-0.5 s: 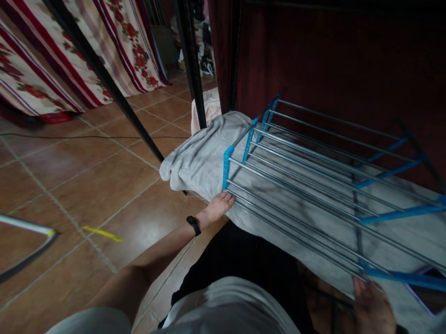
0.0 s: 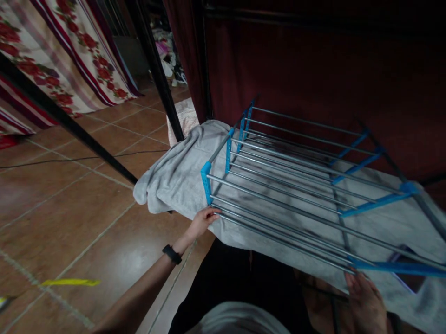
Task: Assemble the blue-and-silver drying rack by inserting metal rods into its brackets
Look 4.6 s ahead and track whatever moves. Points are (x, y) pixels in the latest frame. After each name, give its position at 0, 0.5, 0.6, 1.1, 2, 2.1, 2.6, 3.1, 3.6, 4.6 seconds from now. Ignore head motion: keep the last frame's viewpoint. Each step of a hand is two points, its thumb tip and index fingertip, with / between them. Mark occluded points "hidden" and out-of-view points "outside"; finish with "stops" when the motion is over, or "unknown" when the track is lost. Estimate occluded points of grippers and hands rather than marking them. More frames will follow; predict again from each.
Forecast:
silver metal rod: (277, 241) (273, 237) (272, 237) (274, 238) (278, 239) (277, 241) (268, 250) (270, 250) (280, 256) (271, 277)
left hand: (219, 215)/(220, 213) (220, 214)/(221, 214) (220, 214)/(221, 214) (222, 222)/(223, 214) (221, 223)/(224, 214) (220, 223)/(221, 215) (214, 232)/(211, 230) (218, 226)/(218, 228) (220, 232)/(223, 233) (213, 254)/(211, 249)

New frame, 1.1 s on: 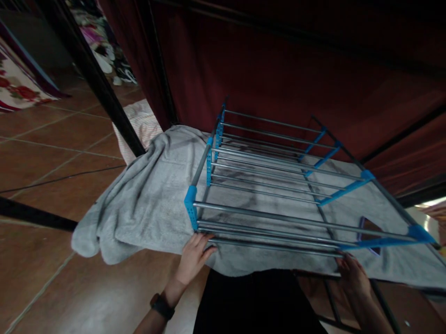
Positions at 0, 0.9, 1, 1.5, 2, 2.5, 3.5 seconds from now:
silver metal rod: (273, 248) (277, 248) (277, 251) (270, 263) (271, 262) (282, 265) (281, 293)
left hand: (215, 249)/(214, 238) (213, 250)/(215, 238) (213, 251)/(211, 239) (208, 263)/(202, 261) (210, 253)/(209, 254) (214, 260)/(217, 258) (213, 295)/(209, 288)
right hand: (347, 253)/(355, 262) (349, 254)/(352, 256) (353, 257)/(354, 257) (349, 264)/(348, 264) (350, 272)/(348, 270) (365, 277)/(357, 273) (361, 290)/(357, 287)

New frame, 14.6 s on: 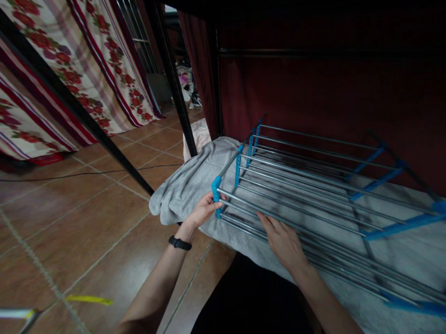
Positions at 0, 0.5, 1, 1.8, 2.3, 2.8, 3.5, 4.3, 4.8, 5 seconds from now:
silver metal rod: (300, 239) (300, 240) (300, 241) (309, 242) (301, 236) (307, 238) (314, 240) (301, 236) stops
left hand: (224, 204)/(223, 199) (226, 206)/(224, 202) (226, 205)/(225, 202) (215, 193)/(218, 183) unknown
right hand: (273, 230)/(258, 215) (273, 230)/(259, 215) (273, 229)/(258, 215) (286, 235)/(278, 221) (291, 223)/(286, 215) (297, 224)/(290, 216) (349, 250)/(339, 231) outside outside outside

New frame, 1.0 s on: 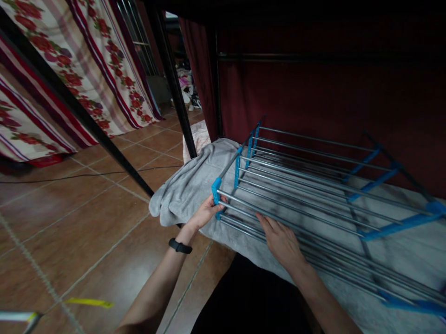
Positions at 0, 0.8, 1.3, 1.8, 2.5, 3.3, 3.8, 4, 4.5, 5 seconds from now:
silver metal rod: (298, 241) (307, 242) (299, 236) (305, 238) (311, 240) (299, 236) (300, 236) (301, 237) (295, 238) (284, 230)
left hand: (225, 206)/(224, 203) (215, 194)/(218, 184) unknown
right hand: (271, 230)/(257, 216) (285, 235)/(276, 221) (289, 224)/(285, 216) (295, 224)/(288, 216) (346, 249)/(336, 230) outside outside outside outside (413, 294)/(416, 287)

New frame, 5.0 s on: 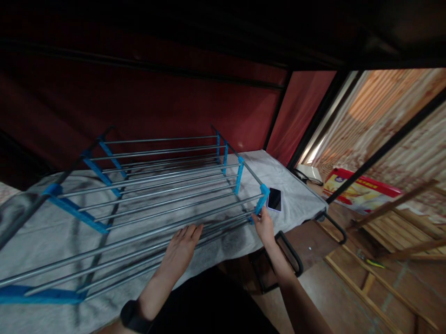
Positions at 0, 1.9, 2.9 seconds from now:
left hand: (188, 240)/(202, 228) outside (2, 300)/outside
right hand: (254, 215)/(255, 209) (236, 227)/(235, 209) (154, 246)/(146, 238)

